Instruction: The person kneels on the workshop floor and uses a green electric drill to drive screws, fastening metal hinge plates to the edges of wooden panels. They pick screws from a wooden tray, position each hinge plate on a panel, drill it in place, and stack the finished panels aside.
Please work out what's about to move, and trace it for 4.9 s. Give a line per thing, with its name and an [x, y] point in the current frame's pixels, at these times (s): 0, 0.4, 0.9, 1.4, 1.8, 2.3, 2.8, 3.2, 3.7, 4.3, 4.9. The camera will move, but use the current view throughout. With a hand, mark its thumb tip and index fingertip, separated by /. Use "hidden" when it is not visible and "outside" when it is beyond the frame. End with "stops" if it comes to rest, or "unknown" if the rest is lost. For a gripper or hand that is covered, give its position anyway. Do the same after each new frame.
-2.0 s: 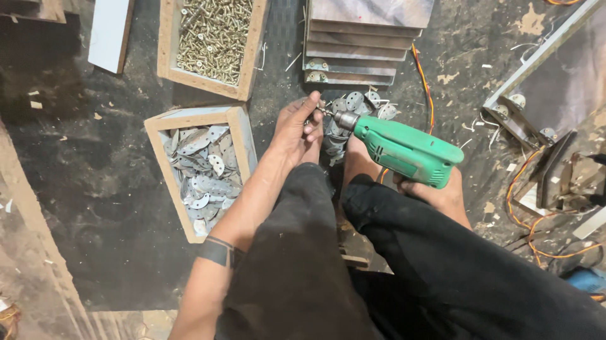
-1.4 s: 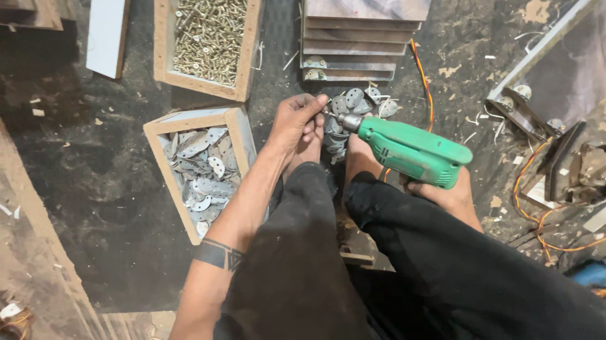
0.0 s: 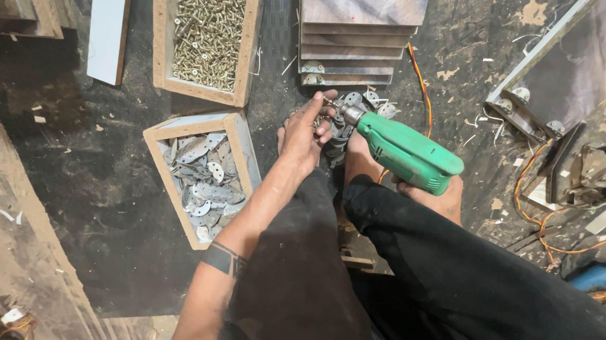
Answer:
green electric drill: [405, 151] [410, 149] [416, 148] [440, 143] [436, 137] [423, 95] [407, 72] [371, 40] [371, 36] [418, 116] [415, 151]
half-round metal hinge plate: hidden hidden hidden [314, 59] [308, 59] hidden hidden hidden hidden [275, 47] [275, 47]
left hand: [318, 96]/[334, 95] [334, 104]/[338, 122] [325, 122]/[327, 122] [311, 64]/[307, 51] [315, 62]/[307, 54] [306, 61]/[309, 53] [308, 58]/[312, 49] [311, 51]/[309, 46] [317, 51]/[312, 41] [305, 106]/[322, 95] [314, 103]/[321, 94]
right hand: [402, 186]/[401, 168] [407, 183]/[408, 165] [407, 183]/[408, 167] [425, 181]/[428, 165] [425, 176]/[430, 154] [426, 137]/[439, 96] [420, 114]/[422, 50] [403, 77]/[390, 11] [407, 61]/[383, 16] [411, 154]/[412, 132] [412, 185]/[413, 164]

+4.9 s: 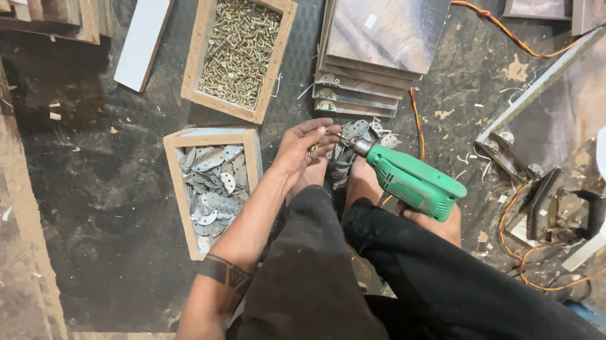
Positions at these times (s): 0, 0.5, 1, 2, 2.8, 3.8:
green electric drill: [413, 181] [413, 184] [423, 165] [377, 77] [359, 74] [369, 121]
handful of brass screws: [313, 148] [319, 141] [326, 133] [357, 144] [343, 156] [320, 159]
left hand: [323, 129]/[329, 121] [327, 137]/[332, 137] [333, 107]/[342, 108] [369, 129]/[383, 117] [351, 143]/[362, 133] [329, 136]/[335, 137]
right hand: [409, 213]/[411, 194] [410, 217]/[410, 196] [420, 201]/[422, 175] [397, 113]/[401, 51] [389, 87]/[363, 51] [424, 144]/[385, 98]

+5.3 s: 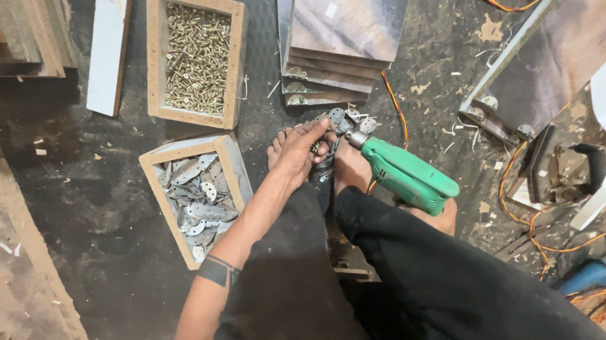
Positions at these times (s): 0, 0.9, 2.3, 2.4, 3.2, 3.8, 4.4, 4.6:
green electric drill: [405, 174] [414, 169] [420, 150] [421, 149] [417, 132] [412, 112] [406, 120] [403, 121]
half-round metal hinge plate: hidden [323, 136] [354, 102] stops
left hand: [324, 122]/[331, 131] [339, 145]/[332, 138] [345, 111]/[343, 101] [345, 111]/[344, 100] [341, 106]/[346, 99] [342, 105]/[347, 99] [338, 103]/[345, 97] [337, 103]/[345, 96]
right hand: [372, 170]/[385, 148] [341, 142]/[349, 136] [422, 185]/[442, 145] [422, 183]/[441, 143] [427, 168]/[437, 114] [435, 142]/[424, 92] [433, 141]/[420, 95] [428, 140]/[411, 99]

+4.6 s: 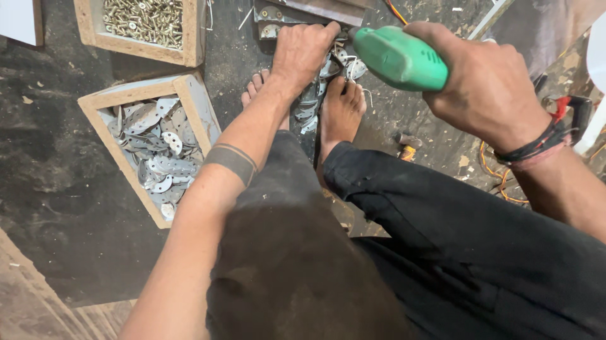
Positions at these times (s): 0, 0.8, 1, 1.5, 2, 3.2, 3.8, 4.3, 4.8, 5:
green electric drill: [398, 59] [386, 65] [386, 72] [380, 86] [407, 92] [398, 119] [402, 87] [394, 63] [374, 43] [375, 52]
handful of brass screws: hidden hidden [299, 62] [291, 80] [300, 82] [307, 90] hidden hidden hidden hidden
left hand: [320, 40]/[330, 32] [326, 41]/[331, 28] [315, 37]/[317, 28] [296, 57]/[308, 51] [307, 57]/[320, 55] [307, 60]/[318, 63] [346, 70]/[349, 52] [351, 82]/[362, 76] [352, 93]/[362, 91] [325, 79]/[335, 81]
right hand: [424, 82]/[409, 30] [428, 73]/[388, 34] [419, 83]/[392, 41] [403, 115]/[395, 65] [416, 124]/[434, 75] [393, 152]/[414, 123] [404, 125]/[425, 77] [409, 101]/[415, 33] [411, 62]/[389, 8] [425, 55]/[380, 12]

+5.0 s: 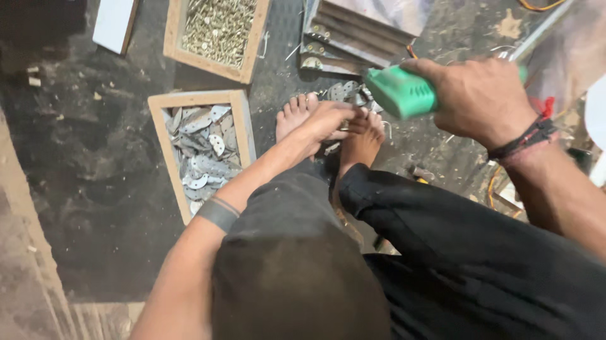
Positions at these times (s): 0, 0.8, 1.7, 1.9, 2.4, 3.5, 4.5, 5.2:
green electric drill: [401, 92] [413, 152] [439, 145] [444, 147] [468, 150] [449, 118] [450, 60] [426, 60]
half-round metal hinge plate: hidden hidden [321, 110] [325, 112] [381, 64] [371, 61] hidden hidden
left hand: [351, 112]/[359, 115] [329, 91]/[336, 96] [323, 117]/[313, 116] [317, 124]/[312, 120] [375, 73]/[373, 65] [364, 69]/[361, 60] [364, 66]/[361, 57] [360, 61]/[357, 51]
right hand: [444, 98]/[409, 60] [414, 187]/[418, 162] [424, 182]/[429, 157] [430, 185]/[436, 157] [445, 185]/[455, 159] [445, 155]/[459, 121] [465, 104]/[474, 61] [467, 83]/[457, 48]

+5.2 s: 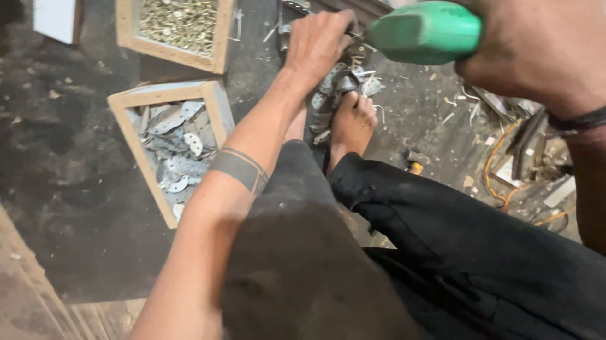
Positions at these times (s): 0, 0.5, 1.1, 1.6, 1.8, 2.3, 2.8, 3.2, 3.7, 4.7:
green electric drill: [421, 33] [455, 45] [431, 131] [426, 130] [443, 112] [450, 75] [426, 17] [407, 22] [443, 81] [474, 60]
handful of brass screws: hidden [320, 84] [328, 85] [334, 85] [337, 85] hidden hidden hidden hidden hidden
left hand: [348, 35]/[344, 23] [320, 65]/[333, 57] [331, 69]/[341, 74] [333, 62]/[335, 78] [348, 56]/[365, 54] [365, 64]/[373, 45] [391, 113]/[396, 122] [377, 107]/[379, 116] [300, 4]/outside [314, 17]/[301, 1]
right hand: [467, 60]/[456, 18] [470, 84]/[468, 14] [423, 170]/[437, 151] [421, 166]/[446, 145] [434, 152]/[462, 122] [445, 116]/[468, 74] [453, 61]/[453, 6] [438, 37]/outside [446, 125]/[474, 68] [445, 99]/[471, 75]

